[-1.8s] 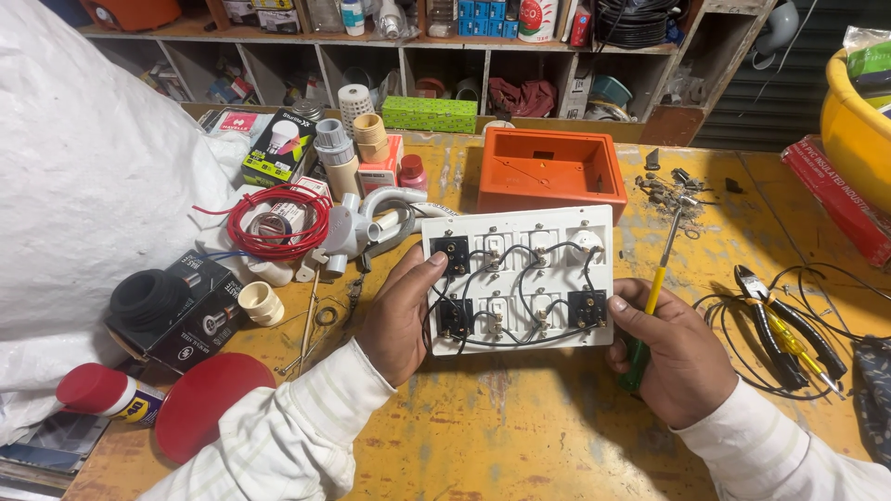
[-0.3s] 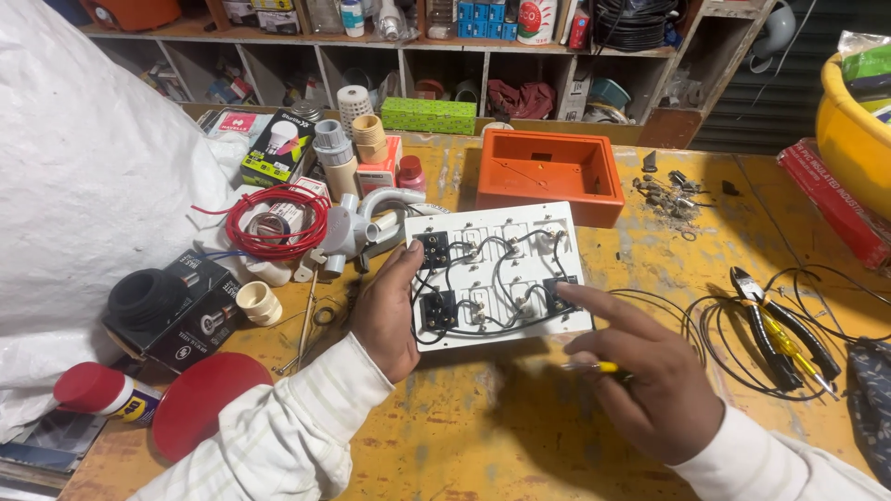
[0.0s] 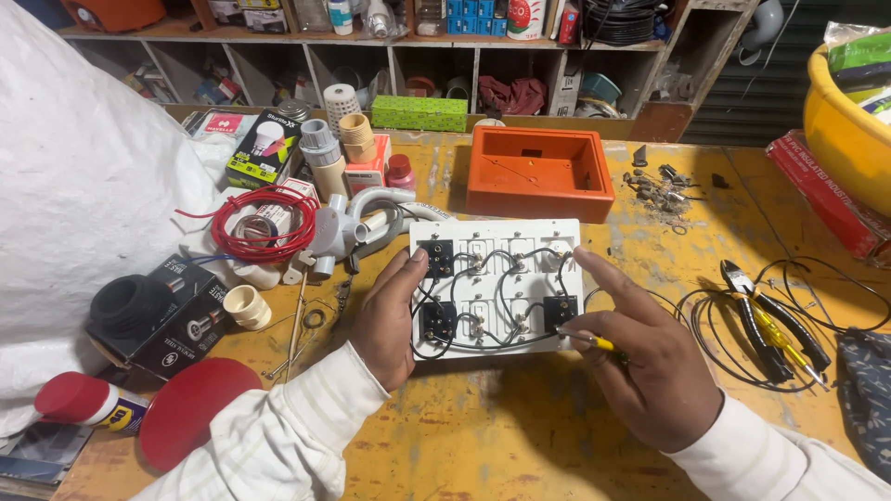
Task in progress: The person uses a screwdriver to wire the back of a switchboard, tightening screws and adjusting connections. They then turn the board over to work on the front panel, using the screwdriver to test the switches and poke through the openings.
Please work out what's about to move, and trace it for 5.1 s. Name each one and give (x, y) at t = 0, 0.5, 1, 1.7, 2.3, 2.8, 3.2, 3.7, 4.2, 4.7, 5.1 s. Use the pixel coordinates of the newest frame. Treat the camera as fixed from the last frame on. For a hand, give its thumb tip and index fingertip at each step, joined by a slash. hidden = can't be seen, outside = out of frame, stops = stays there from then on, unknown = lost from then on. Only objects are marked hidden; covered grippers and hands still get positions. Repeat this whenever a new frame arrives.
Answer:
white wired switchboard: (497, 288) (496, 285) (491, 290) (504, 278) (499, 274) (502, 270) (505, 273) (507, 273) (519, 277) stops
green-handled screwdriver with yellow shaft: (620, 351) (624, 345) (623, 331) (631, 326) (643, 296) (596, 395) (577, 387) (533, 340) (526, 292) (570, 300) (652, 267)
left hand: (417, 252)/(451, 242) (419, 253)/(450, 244) (425, 258)/(449, 254) (434, 227)/(460, 227) (427, 225)/(450, 227) (432, 223)/(460, 226) (430, 221)/(466, 227) (436, 221)/(468, 223) (460, 245)/(485, 226) (474, 258)/(483, 232) (460, 239)/(470, 230)
right hand: (589, 346)/(577, 334) (586, 339)/(581, 329) (592, 321)/(607, 337) (595, 313)/(616, 323) (622, 271)/(602, 269) (583, 396)/(551, 394) (564, 380)/(531, 378) (527, 337)/(502, 331) (511, 275)/(481, 216) (551, 292)/(522, 278) (640, 273)/(644, 249)

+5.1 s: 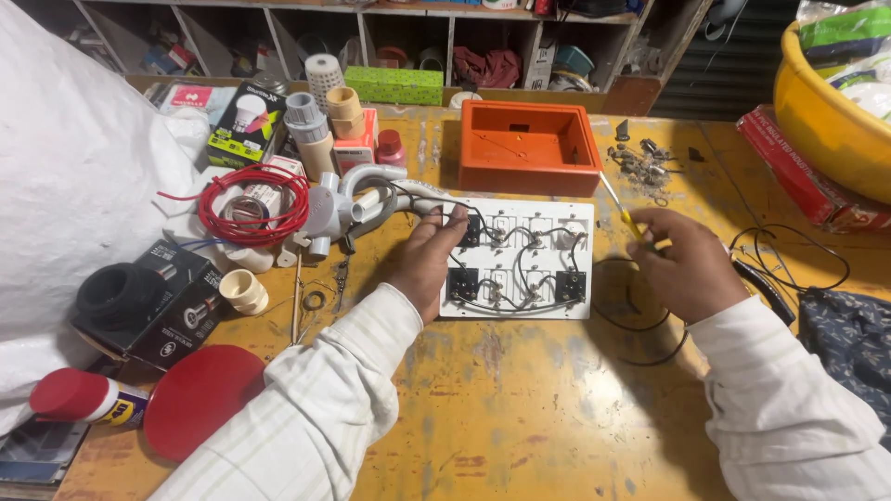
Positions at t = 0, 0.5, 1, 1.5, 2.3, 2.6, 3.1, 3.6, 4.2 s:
white wired switchboard: (517, 259) (513, 259) (501, 249) stops
green-handled screwdriver with yellow shaft: (643, 241) (528, 342) (526, 347) (558, 310) (523, 365) (558, 346) (559, 357) (514, 353) (628, 324)
right hand: (632, 247)/(635, 223) (539, 348)/(520, 328) (527, 351)/(518, 332) (574, 321)/(550, 283) (528, 385)/(528, 363) (557, 359)/(562, 344) (563, 373)/(566, 357) (518, 377)/(512, 352) (624, 336)/(634, 328)

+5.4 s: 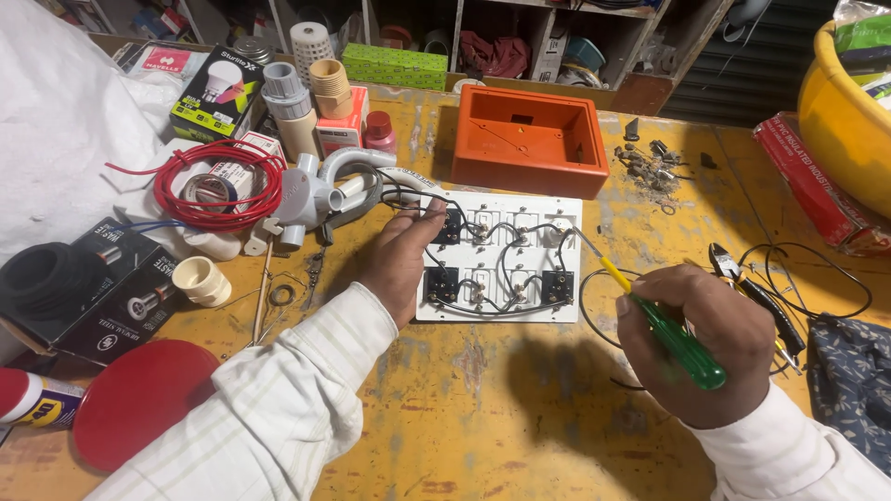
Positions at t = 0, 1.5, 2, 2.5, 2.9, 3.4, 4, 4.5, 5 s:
green-handled screwdriver with yellow shaft: (635, 295) (633, 300) (634, 299) (637, 301) (565, 333) (473, 314) (508, 380) (505, 383) (646, 330)
left hand: (436, 208)/(451, 209) (436, 210)/(451, 209) (435, 212)/(449, 208) (431, 204)/(456, 206) (421, 192)/(457, 203) stops
right hand: (625, 299)/(647, 293) (623, 306)/(643, 300) (624, 308)/(648, 300) (627, 309)/(650, 301) (559, 349)/(567, 323) (476, 346)/(471, 318) (511, 393)/(510, 375) (514, 401)/(508, 384) (638, 338)/(656, 331)

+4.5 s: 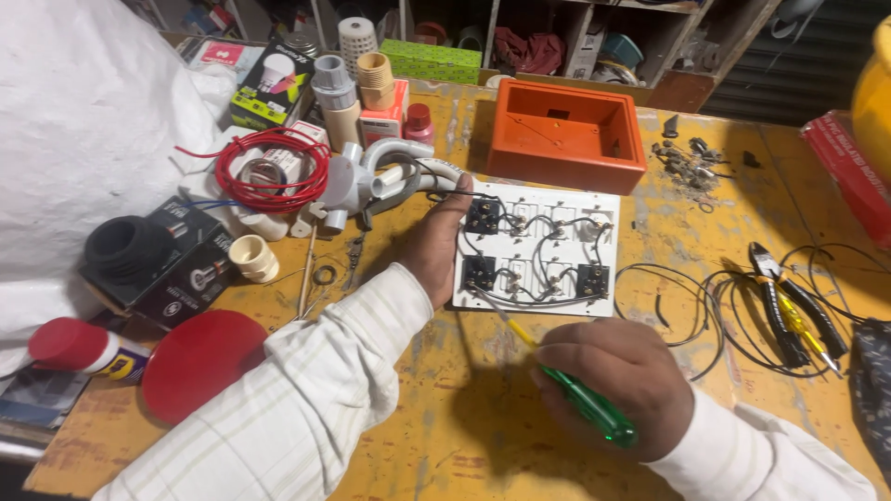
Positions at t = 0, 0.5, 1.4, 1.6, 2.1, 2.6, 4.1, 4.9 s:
green-handled screwdriver with yellow shaft: (543, 360) (684, 315) (681, 320) (681, 320) (597, 344) (560, 352) (615, 358) (629, 340)
right hand: (550, 379)/(547, 360) (677, 322)/(694, 318) (675, 328)/(694, 323) (662, 329)/(691, 326) (601, 362)/(602, 342) (565, 377)/(564, 353) (612, 369)/(618, 359) (621, 353)/(634, 346)

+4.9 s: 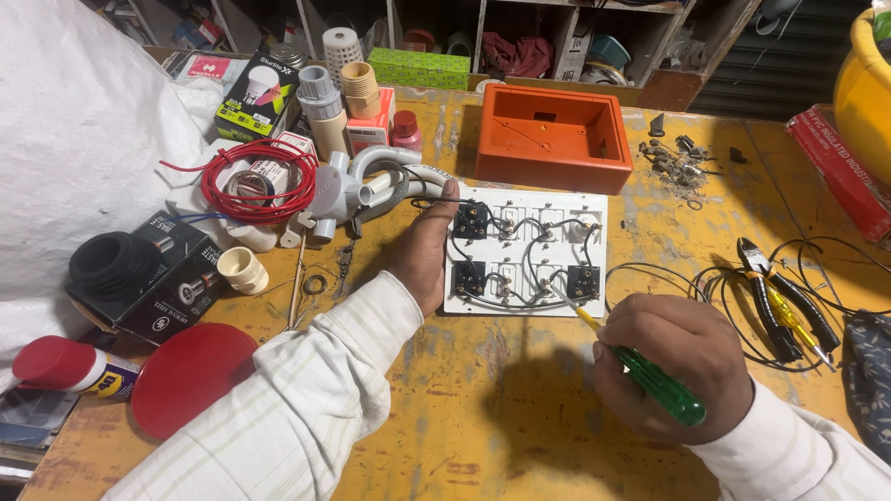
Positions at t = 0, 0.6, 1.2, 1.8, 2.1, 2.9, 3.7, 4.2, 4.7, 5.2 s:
green-handled screwdriver with yellow shaft: (610, 340) (619, 337) (645, 330) (626, 293) (617, 287) (569, 294) (567, 303) (571, 303) (604, 311) (623, 299)
right hand: (604, 352)/(614, 345) (615, 347)/(622, 344) (645, 351)/(655, 335) (620, 309)/(635, 295) (612, 309)/(620, 287) (572, 331)/(571, 297) (570, 335)/(567, 302) (578, 332)/(576, 302) (607, 324)/(616, 307) (627, 316)/(638, 301)

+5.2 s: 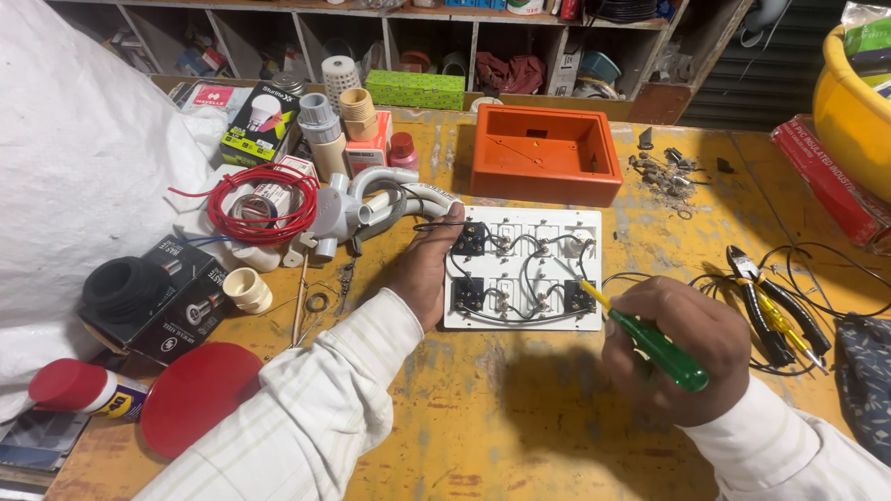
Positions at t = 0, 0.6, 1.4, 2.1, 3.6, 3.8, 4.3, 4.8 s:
green-handled screwdriver with yellow shaft: (613, 309) (593, 347) (587, 351) (610, 343) (569, 301) (557, 292) (568, 305) (543, 315)
right hand: (618, 325)/(627, 310) (606, 368)/(607, 352) (595, 367)/(609, 363) (618, 349)/(628, 349) (571, 326)/(577, 296) (557, 315)/(568, 286) (572, 323)/(578, 297) (550, 339)/(548, 312)

